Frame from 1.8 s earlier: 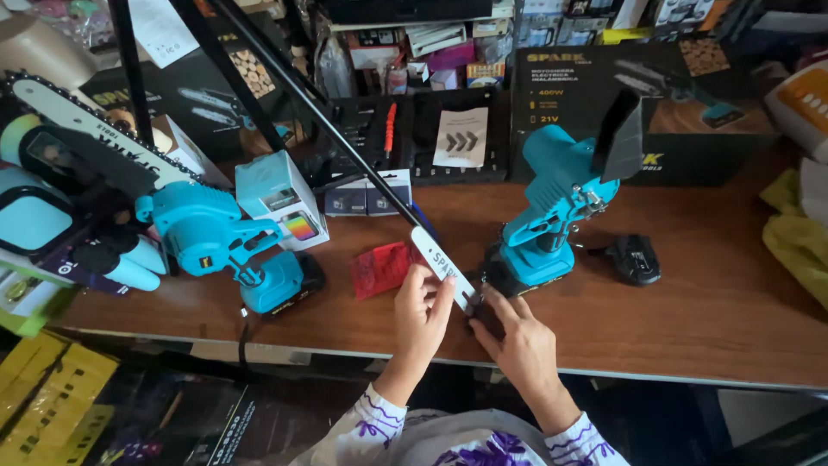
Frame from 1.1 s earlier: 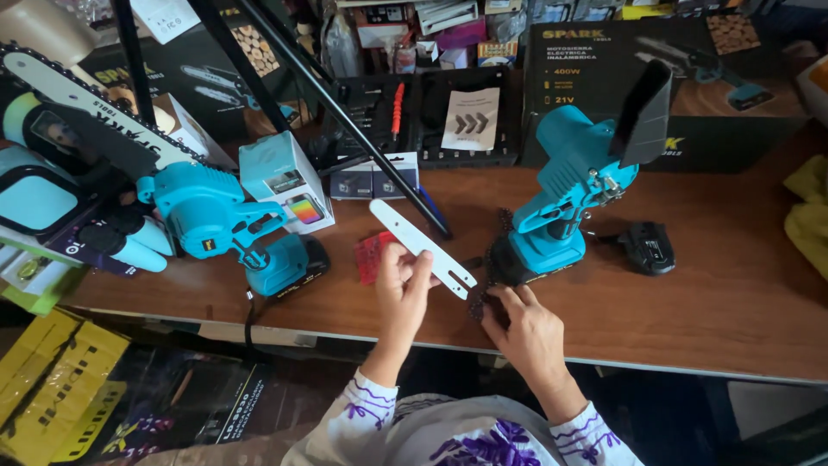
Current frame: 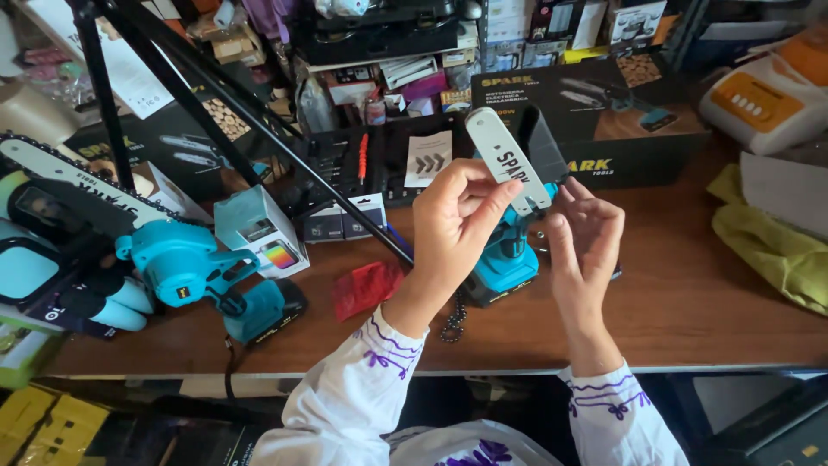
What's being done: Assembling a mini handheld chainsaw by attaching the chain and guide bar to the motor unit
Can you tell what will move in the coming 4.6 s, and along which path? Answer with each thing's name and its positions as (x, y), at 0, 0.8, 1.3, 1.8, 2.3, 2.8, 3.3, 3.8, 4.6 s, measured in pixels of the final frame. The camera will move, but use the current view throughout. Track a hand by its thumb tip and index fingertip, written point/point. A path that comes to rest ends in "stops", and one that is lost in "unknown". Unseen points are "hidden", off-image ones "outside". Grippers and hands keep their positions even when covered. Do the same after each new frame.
white SPARK guide bar: (507, 162) (514, 152) (502, 160) (487, 166) (488, 163) (494, 161) (491, 155) (488, 153) (482, 153)
left hand: (522, 184)/(505, 179) (528, 182)/(508, 171) (518, 184)/(499, 169) (505, 187)/(486, 168) (508, 184)/(491, 166) (507, 183)/(490, 166) (509, 179)/(489, 159) (505, 182)/(488, 156) (509, 211)/(497, 176)
right hand: (551, 216)/(572, 207) (526, 212)/(566, 171) (528, 212)/(554, 162) (553, 197)/(559, 144) (563, 164)/(542, 155) (551, 185)/(548, 159) (522, 226)/(544, 168) (522, 216)/(546, 173) (519, 218)/(542, 173)

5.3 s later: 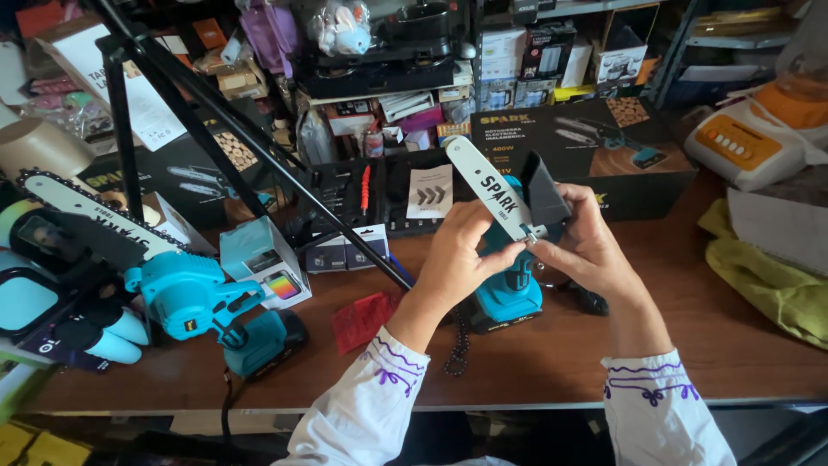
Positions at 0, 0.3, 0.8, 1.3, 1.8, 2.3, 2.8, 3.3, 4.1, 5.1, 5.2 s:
white SPARK guide bar: (492, 189) (493, 191) (495, 192) (495, 191) (495, 191) (502, 190) (522, 189) stops
dark saw chain loop: (459, 348) (459, 348) (459, 348) (459, 348) (459, 348) (459, 348) (459, 348) (472, 344) (464, 335) (494, 335) (495, 337)
left hand: (526, 247)/(509, 210) (529, 246)/(507, 203) (530, 254)/(510, 204) (532, 233)/(519, 216) (531, 234)/(524, 215) (539, 243)/(526, 215) (456, 291)/(446, 261) (468, 369)/(465, 361) (460, 344)/(453, 338) (490, 295)/(479, 272) (496, 298)/(489, 280)
right hand: (536, 251)/(551, 206) (544, 252)/(573, 177) (538, 251)/(561, 190) (537, 251)/(562, 191) (539, 249)/(563, 192) (537, 256)/(569, 186) (567, 299)/(585, 287) (523, 353)/(530, 345) (522, 356)/(525, 347) (496, 363)/(512, 328) (491, 363)/(510, 328)

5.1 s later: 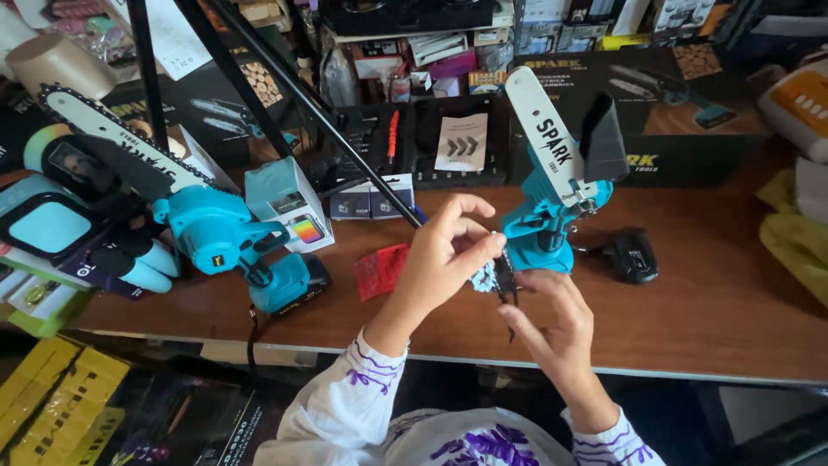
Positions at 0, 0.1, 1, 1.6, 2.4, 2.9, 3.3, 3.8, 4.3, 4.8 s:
dark saw chain loop: (499, 280) (500, 282) (512, 293) (513, 277) (508, 295) (508, 258) (522, 246) (533, 226) (549, 153) (547, 153)
left hand: (499, 240)/(491, 217) (506, 243)/(500, 225) (509, 289)/(500, 284) (509, 285)/(498, 284) (474, 262)/(471, 256) (449, 216)/(446, 206) (464, 199)/(463, 191) (482, 157)/(479, 150) (538, 26)/(526, 24) (532, 28)/(521, 30)
right hand: (499, 307)/(519, 275) (494, 307)/(516, 275) (529, 284)/(525, 281) (513, 284)/(512, 280) (554, 296)/(547, 276) (573, 300)/(573, 293) (594, 288)/(592, 281) (587, 281)/(587, 277) (592, 227)/(592, 225) (594, 222)/(596, 223)

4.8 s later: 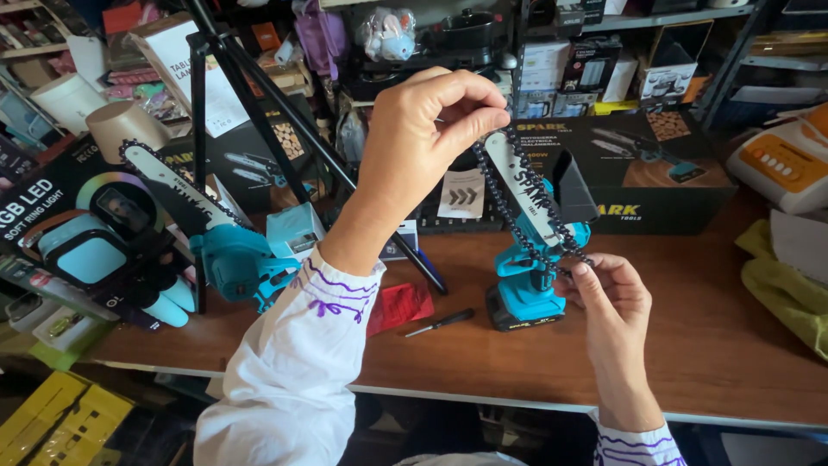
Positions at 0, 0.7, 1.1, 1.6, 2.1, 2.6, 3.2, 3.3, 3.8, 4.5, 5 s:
dark saw chain loop: (528, 205) (529, 208) (531, 208) (532, 208) (531, 209) (539, 207) (547, 208) (546, 208) (542, 209) (540, 207) (528, 203)
left hand: (509, 114)/(501, 115) (508, 124)/(500, 125) (506, 133)/(501, 125) (498, 140)/(508, 123) (484, 156)/(496, 123) (487, 156)/(495, 126) (483, 154)/(506, 125) (483, 156)/(509, 123) (485, 154)/(511, 127) (500, 157)/(516, 127) (500, 155)/(513, 123)
right hand: (580, 266)/(582, 268) (589, 260)/(591, 260) (589, 259)/(590, 260) (592, 260)/(593, 262) (590, 261)/(591, 262) (606, 256)/(610, 259) (624, 245)/(627, 249) (621, 248)/(623, 250) (613, 253)/(616, 256) (610, 250)/(613, 254) (581, 254)/(597, 253)

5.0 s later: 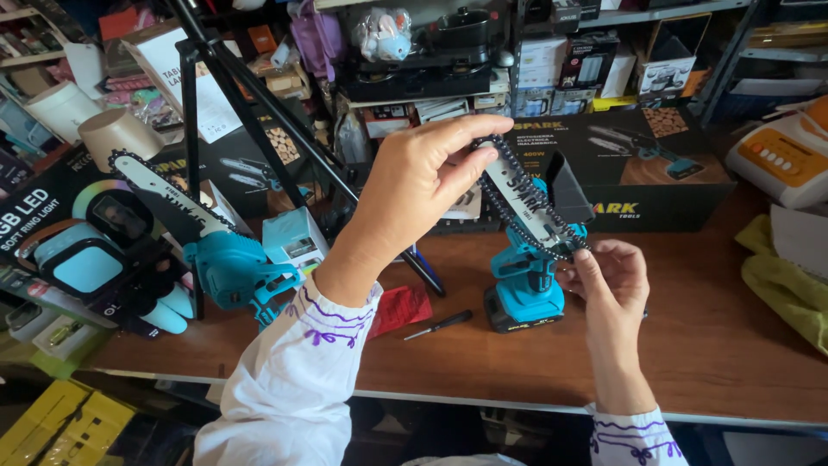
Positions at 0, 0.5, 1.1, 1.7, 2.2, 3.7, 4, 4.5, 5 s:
white SPARK guide bar: (521, 194) (520, 193) (514, 191) (499, 202) (503, 213) (499, 234) (500, 233) (495, 218) (495, 206)
dark saw chain loop: (525, 203) (521, 202) (516, 200) (501, 209) (502, 220) (501, 246) (501, 246) (494, 231) (493, 214)
left hand: (495, 157)/(507, 123) (494, 154)/(506, 121) (478, 151)/(484, 118) (442, 168)/(444, 142) (440, 189)/(441, 163) (427, 235)/(420, 218) (429, 232)/(424, 213) (427, 207)/(422, 184) (433, 183)/(433, 158)
right hand: (581, 253)/(598, 252) (574, 257)/(589, 260) (575, 257)/(579, 260) (579, 254)/(582, 253) (579, 257)/(582, 255) (587, 253)/(593, 251) (584, 250)/(590, 249) (589, 255)/(577, 248) (573, 249)/(590, 237)

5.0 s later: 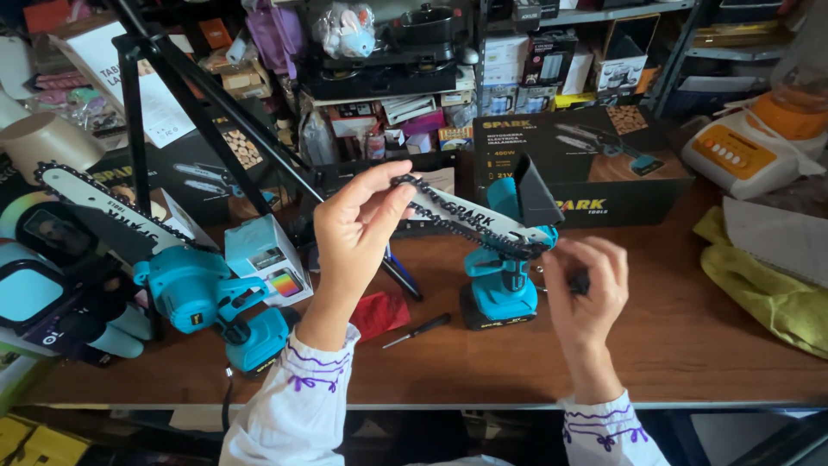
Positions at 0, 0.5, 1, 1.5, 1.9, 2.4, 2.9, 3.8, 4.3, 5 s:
white SPARK guide bar: (472, 216) (467, 215) (472, 213) (471, 213) (468, 212) (468, 211) (472, 214) (477, 201) (470, 213) (450, 275)
dark saw chain loop: (471, 224) (465, 223) (470, 222) (469, 225) (467, 226) (464, 229) (466, 233) (472, 224) (465, 231) (445, 286)
left hand: (408, 193)/(406, 168) (410, 189)/(410, 164) (413, 185)/(413, 160) (410, 187)/(410, 161) (411, 187)/(411, 161) (410, 185)/(410, 162) (412, 189)/(414, 163) (420, 158)/(420, 132) (407, 185)/(404, 158) (411, 240)/(408, 209)
right hand: (550, 253)/(565, 242) (521, 197)/(548, 146) (550, 202)/(576, 153) (557, 219)/(572, 192) (531, 248)/(535, 238) (531, 252)/(538, 248) (547, 253)/(556, 250) (553, 248)/(556, 236) (553, 244)/(556, 234) (524, 307)/(521, 299)

